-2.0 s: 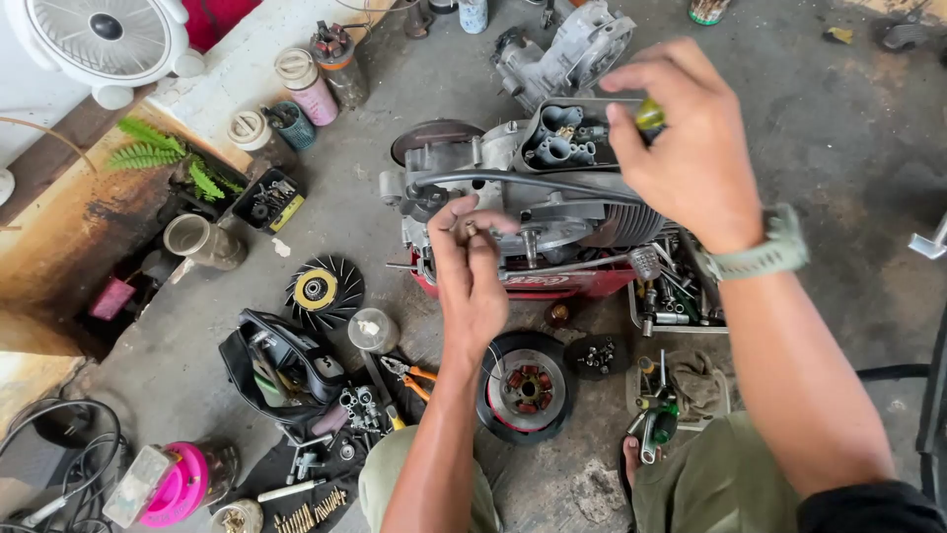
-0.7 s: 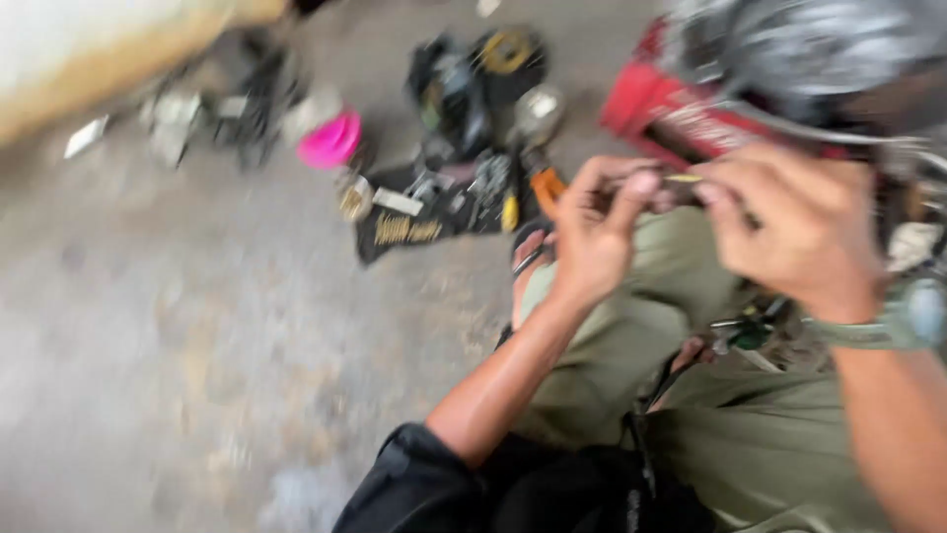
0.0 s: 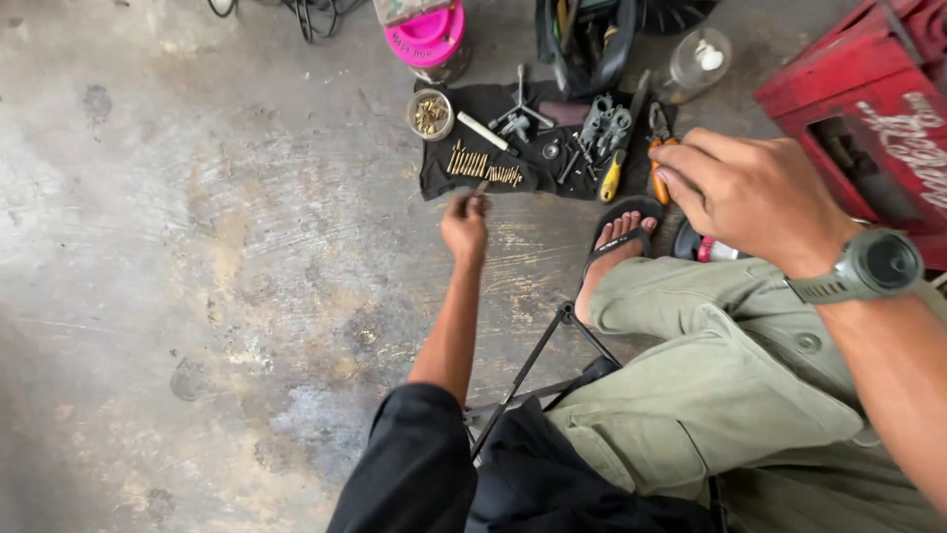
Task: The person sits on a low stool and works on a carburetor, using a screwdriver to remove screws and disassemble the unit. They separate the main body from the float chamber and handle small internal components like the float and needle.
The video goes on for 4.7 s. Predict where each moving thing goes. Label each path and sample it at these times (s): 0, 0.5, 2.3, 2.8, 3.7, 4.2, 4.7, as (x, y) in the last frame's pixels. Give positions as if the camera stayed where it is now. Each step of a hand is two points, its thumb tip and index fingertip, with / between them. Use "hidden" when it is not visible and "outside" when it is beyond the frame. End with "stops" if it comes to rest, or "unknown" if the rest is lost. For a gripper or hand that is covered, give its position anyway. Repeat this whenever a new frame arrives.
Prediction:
yellow and black flathead screwdriver: (789, 237) (694, 201) hidden outside (804, 110) (777, 105) (741, 19)
small gray metal float chamber: (516, 126) (516, 126) (516, 126) (516, 126) (517, 120) (554, 106) (648, 93)
small brass jet: (482, 187) (441, 169) hidden hidden hidden hidden hidden
left hand: (475, 201)/(478, 193) (437, 181)/(438, 176) outside outside (531, 124)/(501, 114) (558, 117)/(545, 96) (670, 100)/(651, 89)
right hand: (665, 172)/(655, 159) (637, 164)/(632, 148) unknown

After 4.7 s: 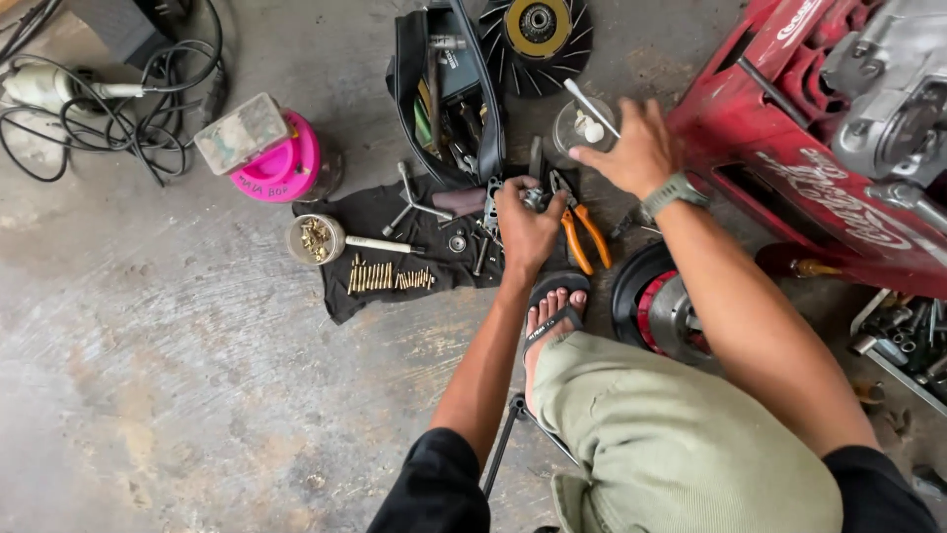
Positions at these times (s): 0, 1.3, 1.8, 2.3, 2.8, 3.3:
yellow and black flathead screwdriver: (604, 121) (682, 249) (695, 342) (820, 475) outside outside
small gray metal float chamber: (533, 197) (492, 248) (369, 312) (375, 351) (435, 376) (471, 357)
left hand: (559, 195)/(536, 186) (468, 236)/(497, 223) (350, 293)/(371, 286) (348, 327)/(378, 307) (418, 340)/(437, 309) (451, 325)/(477, 307)
right hand: (573, 154)/(622, 102) (657, 223)/(647, 206) (676, 293)/(667, 279) (761, 319)/(764, 298) outside outside

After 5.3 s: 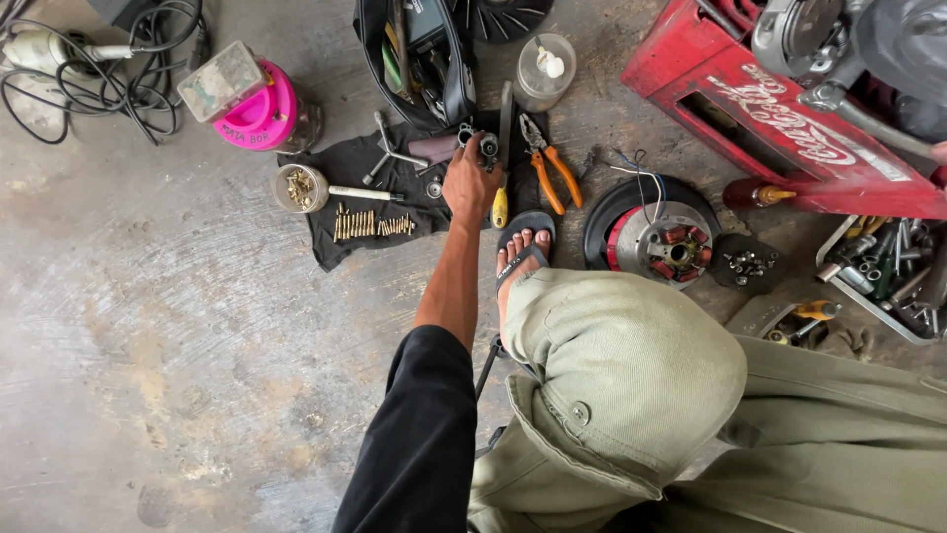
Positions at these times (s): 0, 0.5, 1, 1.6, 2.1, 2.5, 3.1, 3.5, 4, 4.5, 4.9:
yellow and black flathead screwdriver: hidden hidden (844, 187) (686, 185) (615, 164) (545, 132) (508, 141) (501, 141) (484, 157) (490, 150) (738, 417)
gray metal carburetor body: (473, 152) (473, 152) (473, 152) (473, 152) (473, 152) (473, 152) (473, 152) (473, 152) (460, 152) (393, 155) (151, 404)
small gray metal float chamber: (485, 148) (460, 171) (412, 215) hidden hidden hidden hidden hidden (391, 179) stops
left hand: (499, 166)/(482, 135) (478, 166)/(465, 161) (422, 209)/(410, 205) (376, 253)/(370, 247) (358, 213)/(358, 203) (418, 195)/(413, 186) (398, 169)/(382, 155) (400, 160)/(380, 147) (432, 141)/(439, 154) (385, 166)/(356, 126) outside

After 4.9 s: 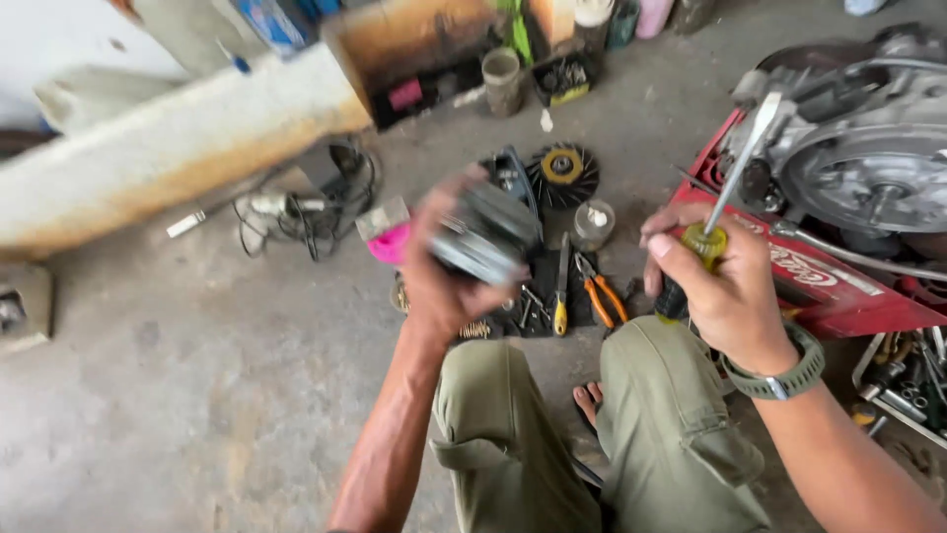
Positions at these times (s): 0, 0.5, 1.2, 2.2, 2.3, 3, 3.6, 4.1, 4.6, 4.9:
yellow and black flathead screwdriver: (703, 244) (706, 345) (617, 361) (606, 364) (617, 373) (598, 340) (577, 350) (577, 350) (582, 345) (593, 339)
gray metal carburetor body: (485, 232) (520, 294) (549, 326) (550, 328) (553, 330) (553, 329) (550, 327) (552, 327) stops
left hand: (518, 279)/(467, 196) (492, 303)/(492, 272) (513, 323)/(498, 321) (521, 322)/(527, 314) (521, 326)/(513, 316) (517, 328)/(505, 328) (509, 326)/(502, 334) (514, 325)/(501, 333) (516, 326)/(505, 334) (524, 327)/(510, 338)
right hand: (656, 241)/(645, 236) (719, 392)/(797, 342) (675, 331)/(701, 325) (625, 367)/(636, 332) (630, 361)/(644, 347) (615, 340)/(666, 299) (596, 364)/(620, 310) (590, 357)/(619, 315) (595, 356)/(627, 305) (621, 338)/(646, 291)

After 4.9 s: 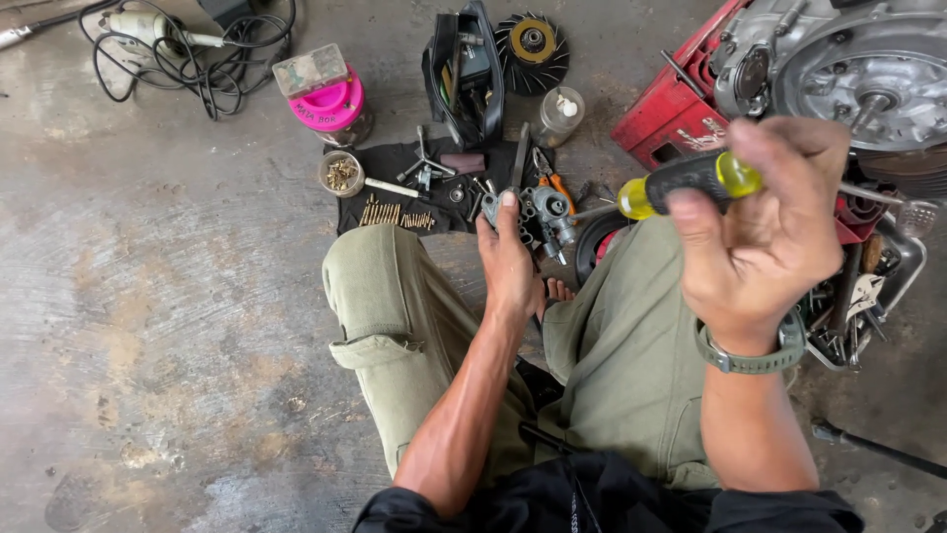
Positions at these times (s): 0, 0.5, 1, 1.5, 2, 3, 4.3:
yellow and black flathead screwdriver: (644, 195) (651, 195) (667, 193) (679, 229) (719, 295) (700, 261) (668, 206)
gray metal carburetor body: (533, 216) (539, 216) (534, 217) (567, 244) (611, 289) (583, 258) (537, 218)
left hand: (508, 200)/(476, 220) (515, 200)/(482, 224) (547, 204)/(481, 218) (590, 237)/(556, 225) (637, 290)/(597, 268) (602, 253)/(565, 237) (554, 209)/(517, 193)
right hand: (684, 194)/(738, 131) (688, 191)/(741, 131) (693, 199)/(760, 138) (707, 219)/(764, 177) (753, 284)/(822, 250) (749, 263)/(837, 219) (707, 214)/(842, 155)

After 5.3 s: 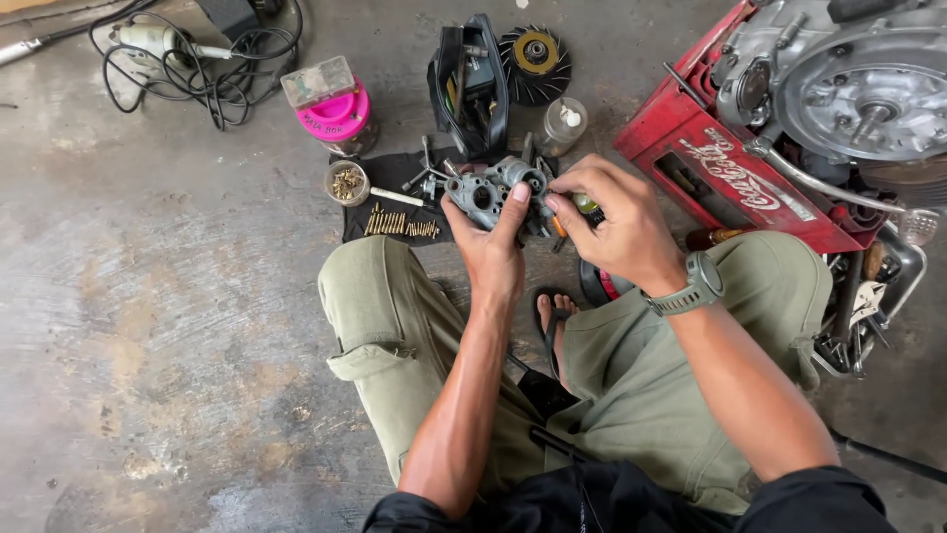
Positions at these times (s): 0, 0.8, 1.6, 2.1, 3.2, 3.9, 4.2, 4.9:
left hand: (525, 187)/(474, 175) (526, 197)/(476, 174) (531, 200)/(482, 182) (536, 200)/(483, 185) (534, 200)/(481, 182) (535, 206)/(484, 189) (537, 201)/(488, 186) (542, 200)/(497, 188)
right hand: (549, 193)/(551, 188) (554, 202)/(561, 196) (558, 204)/(568, 198) (558, 205)/(570, 197) (559, 207)/(568, 202) (562, 209)/(572, 196) (565, 210)/(569, 193) (562, 217)/(567, 177)

